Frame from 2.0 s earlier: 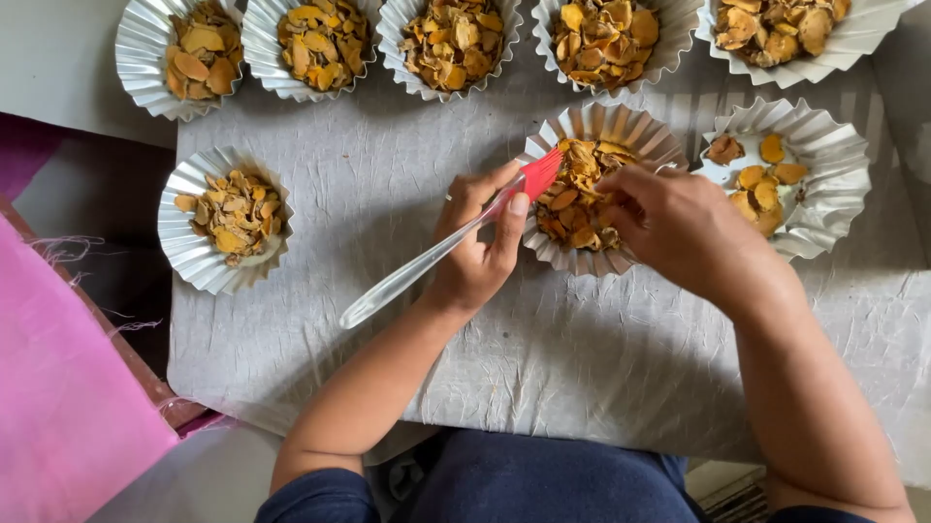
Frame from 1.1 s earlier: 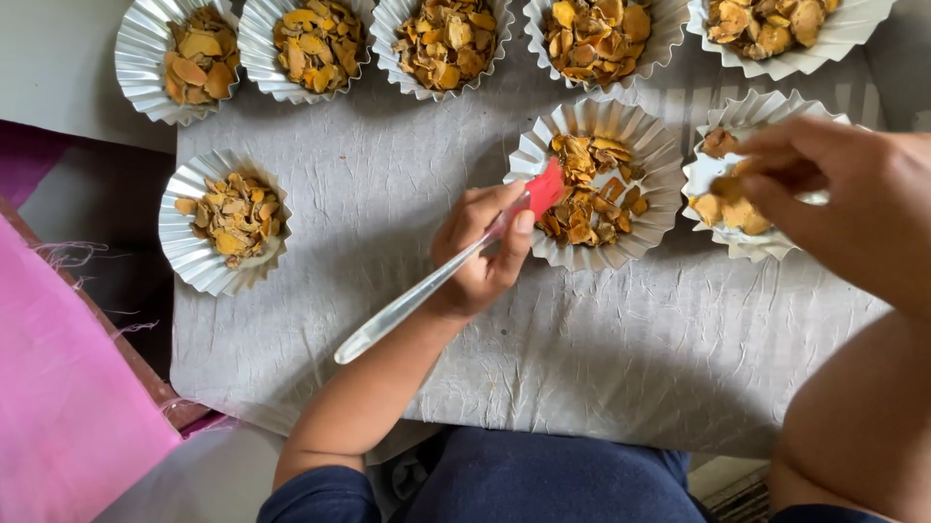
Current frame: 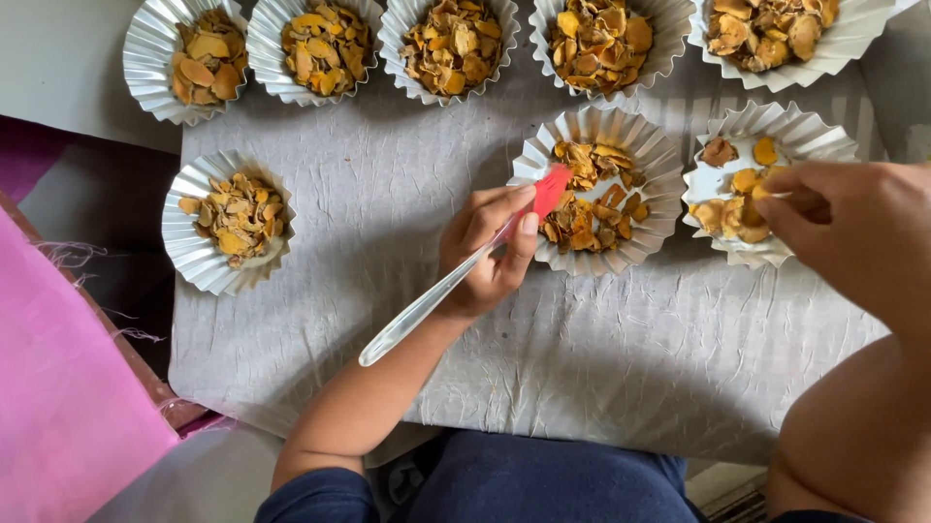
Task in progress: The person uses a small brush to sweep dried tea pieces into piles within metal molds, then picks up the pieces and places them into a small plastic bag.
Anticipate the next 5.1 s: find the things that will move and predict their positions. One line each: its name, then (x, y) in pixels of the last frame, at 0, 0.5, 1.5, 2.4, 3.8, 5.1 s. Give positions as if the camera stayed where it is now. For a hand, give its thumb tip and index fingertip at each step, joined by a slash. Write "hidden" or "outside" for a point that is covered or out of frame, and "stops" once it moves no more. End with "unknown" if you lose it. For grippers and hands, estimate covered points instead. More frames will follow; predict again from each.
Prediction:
red silicone brush with clear handle: (471, 260) (464, 255) (466, 252) (493, 270) (461, 262) (479, 266)
pinch of dried yellow tea pieces: (759, 192) (575, 185) (758, 203) (603, 183) (572, 212) (627, 166)
left hand: (529, 221)/(528, 193) (525, 213)/(524, 185) (530, 217)/(524, 183) (552, 239)/(545, 207) (520, 227)/(507, 195) (544, 234)/(539, 204)
right hand: (762, 203)/(761, 193) (573, 184)/(589, 159) (756, 203)/(765, 164) (592, 197)/(593, 191) (576, 229)/(585, 204) (640, 165)/(641, 179)

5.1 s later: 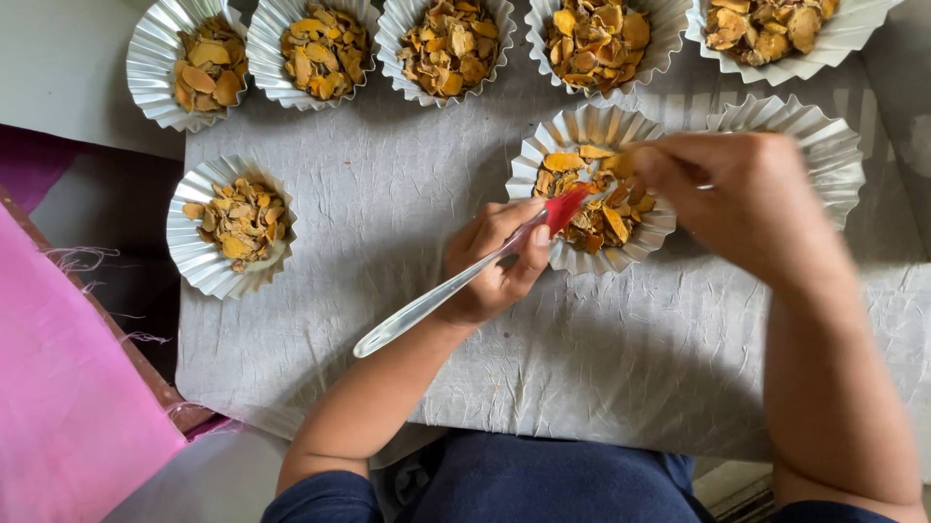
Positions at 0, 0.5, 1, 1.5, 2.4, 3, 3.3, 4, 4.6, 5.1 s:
red silicone brush with clear handle: (477, 267) (466, 261) (480, 272) (477, 263) (500, 287) (469, 260) (465, 265) (478, 263) stops
pinch of dried yellow tea pieces: (623, 164) (607, 217) (600, 188) (743, 183) (604, 191) (751, 218) (590, 228) (603, 197) (746, 215) (606, 208)
left hand: (541, 234)/(535, 204) (528, 226)/(519, 195) (538, 244)/(537, 213) (532, 225)/(525, 194) (550, 251)/(543, 227) (527, 223)/(515, 191) (529, 219)/(518, 189) (537, 226)/(531, 195) (545, 229)/(539, 195) (547, 226)/(543, 199)
right hand: (636, 163)/(638, 177) (608, 239)/(612, 219) (606, 210)/(603, 197) (745, 202)/(750, 178) (607, 199)/(590, 207) (740, 187)/(775, 148) (591, 253)/(605, 219) (614, 208)/(607, 199) (753, 190)/(788, 163) (625, 218)/(637, 218)

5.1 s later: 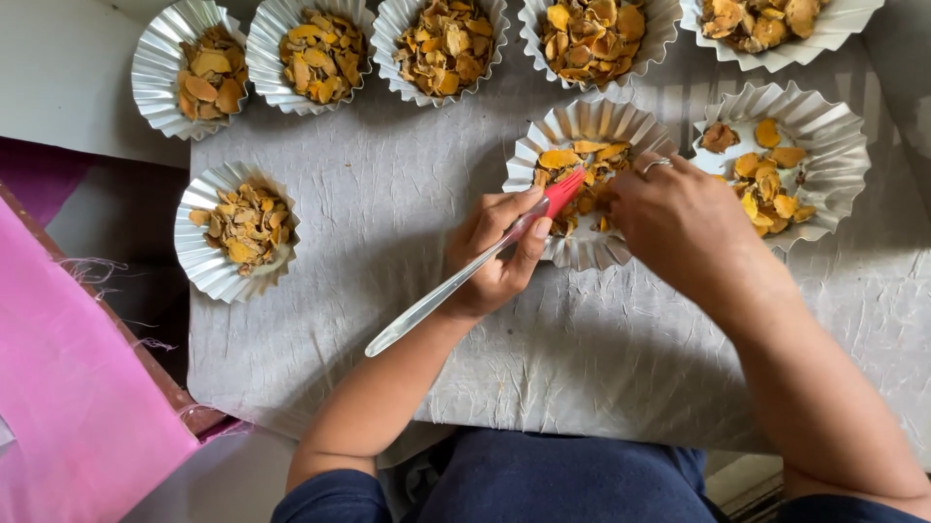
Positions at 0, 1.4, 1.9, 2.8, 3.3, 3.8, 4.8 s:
pinch of dried yellow tea pieces: (605, 203) (588, 191) (618, 176) (580, 200) (593, 188) (623, 177) (595, 195)
left hand: (544, 222)/(539, 195) (529, 211)/(519, 184) (527, 218)/(519, 188) (533, 212)/(526, 185) (547, 239)/(537, 209) (530, 228)/(523, 195) (540, 220)/(530, 190)
right hand: (624, 213)/(636, 212) (593, 195)/(604, 195) (626, 185)/(620, 162) (596, 194)/(598, 190) (585, 205)/(577, 193) (645, 199)/(633, 180) (601, 188)/(606, 169)

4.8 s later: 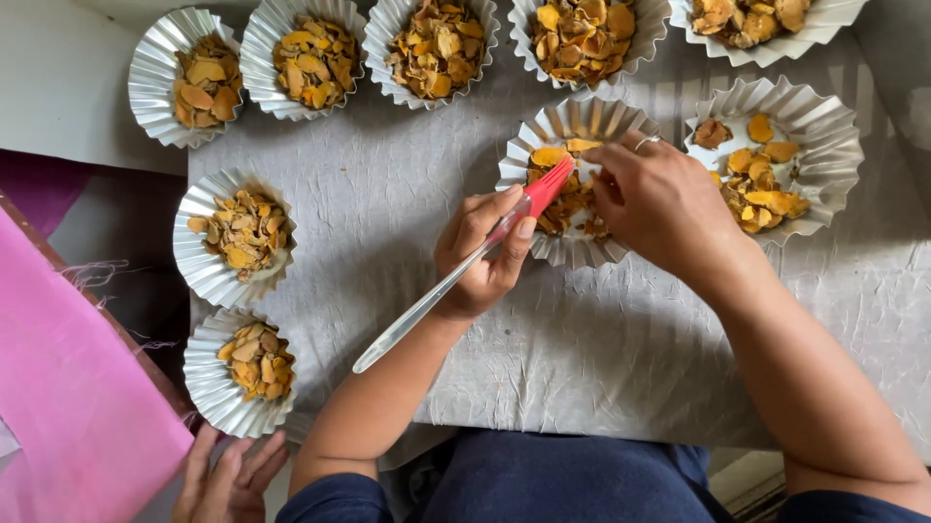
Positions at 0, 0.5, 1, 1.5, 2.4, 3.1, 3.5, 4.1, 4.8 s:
red silicone brush with clear handle: (467, 263) (478, 263) (463, 259) (462, 257) (458, 252) (459, 246) (480, 249) (471, 252) (456, 254)
pinch of dried yellow tea pieces: (586, 193) (573, 168) (717, 185) (583, 205) (740, 165) (590, 196) (587, 185) (592, 188) (786, 159)
left hand: (529, 220)/(518, 190) (540, 228)/(535, 202) (528, 223)/(517, 187) (528, 215)/(518, 186) (519, 211)/(511, 181) (518, 206)/(510, 175) (544, 224)/(536, 192) (528, 226)/(520, 190) (516, 221)/(502, 187)
right hand: (592, 186)/(597, 167) (580, 182)/(564, 157) (695, 177)/(681, 141) (596, 195)/(597, 189) (749, 159)/(762, 145) (598, 209)/(613, 200) (583, 211)/(579, 171) (597, 210)/(578, 184) (806, 173)/(788, 143)

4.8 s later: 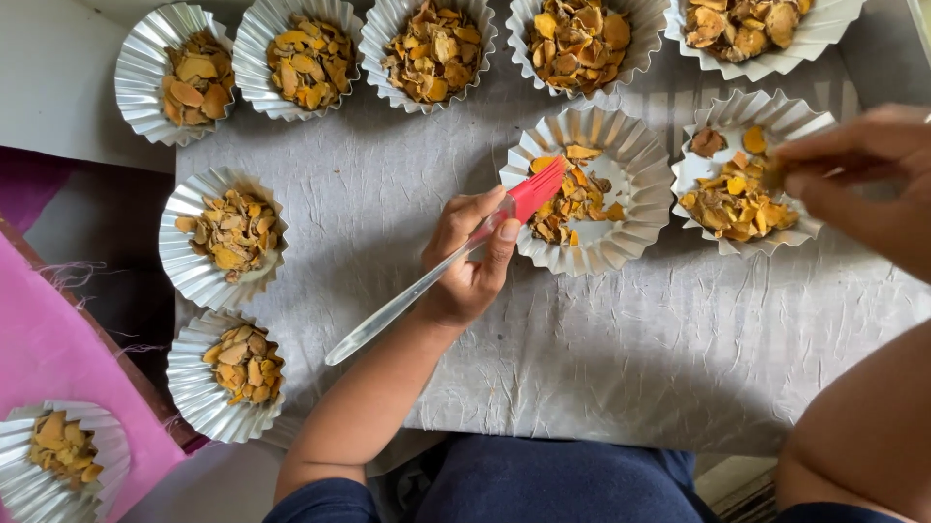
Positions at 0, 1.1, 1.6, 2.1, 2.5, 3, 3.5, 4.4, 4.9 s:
red silicone brush with clear handle: (449, 260) (451, 260) (451, 262) (483, 279) (459, 261) (453, 258) (467, 266) (437, 240) (445, 261)
pinch of dried yellow tea pieces: (772, 173) (567, 217) (577, 198) (591, 183) (742, 194) (576, 206) (583, 188) (544, 210) (576, 190)
left hand: (509, 227)/(497, 194) (515, 224)/(505, 192) (514, 228)/(504, 197) (546, 248)/(539, 217) (516, 227)/(511, 195) (516, 218)/(508, 191) (535, 232)/(530, 204) (496, 201)/(486, 169) (513, 224)/(500, 192)
right hand: (791, 187)/(774, 157) (559, 234)/(570, 187) (580, 209)/(582, 199) (582, 202)/(579, 182) (746, 195)/(751, 171) (584, 232)/(587, 224) (586, 207)/(581, 191) (544, 233)/(539, 186) (583, 208)/(579, 195)

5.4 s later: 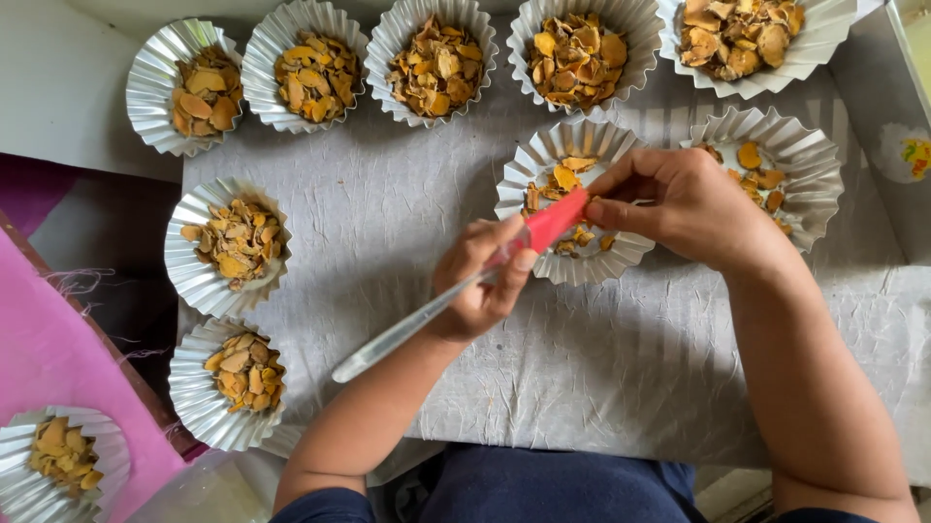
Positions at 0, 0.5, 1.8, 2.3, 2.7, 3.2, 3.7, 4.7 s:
red silicone brush with clear handle: (465, 283) (460, 285) (450, 269) (475, 292) (461, 271) (449, 262) (472, 276) (433, 240)
pinch of dried yellow tea pieces: (588, 202) (622, 188) (572, 197) (582, 197) (718, 197) (560, 212) (576, 196) (541, 202)
left hand: (524, 261)/(519, 226) (526, 245)/(522, 216) (513, 235)/(501, 203) (532, 267)/(527, 236) (521, 238)/(514, 207) (509, 223)/(500, 193) (536, 244)/(526, 215) (493, 211)/(480, 175)
right hand: (595, 221)/(586, 202) (638, 208)/(624, 191) (577, 214)/(576, 184) (592, 215)/(572, 204) (714, 219)/(747, 183) (566, 226)/(578, 213) (575, 209)/(564, 192) (540, 217)/(552, 201)

